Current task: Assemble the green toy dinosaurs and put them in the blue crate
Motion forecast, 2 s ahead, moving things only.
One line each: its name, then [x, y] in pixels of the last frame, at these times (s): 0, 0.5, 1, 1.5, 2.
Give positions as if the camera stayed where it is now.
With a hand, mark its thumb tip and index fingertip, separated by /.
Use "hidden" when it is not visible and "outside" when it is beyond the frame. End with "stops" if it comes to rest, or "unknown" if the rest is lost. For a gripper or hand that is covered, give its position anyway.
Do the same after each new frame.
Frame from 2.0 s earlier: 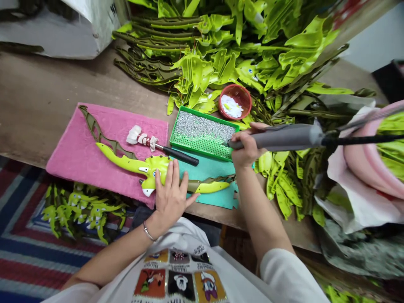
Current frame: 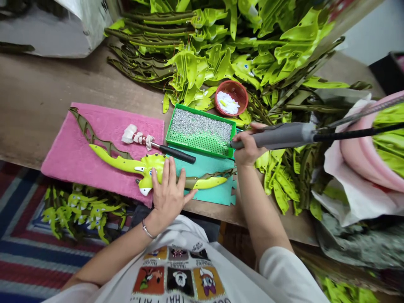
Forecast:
gray electric screwdriver: [275, 136] [268, 132] [306, 201] [279, 191] [265, 148]
left hand: [196, 188]/[185, 170] [195, 187]/[185, 168] [196, 190]/[212, 180] [196, 189]/[212, 180] [181, 191]/[197, 175]
right hand: [244, 131]/[252, 128] [236, 129]/[244, 128] [254, 185]/[264, 175] [231, 182]/[240, 180] [226, 153]/[237, 143]

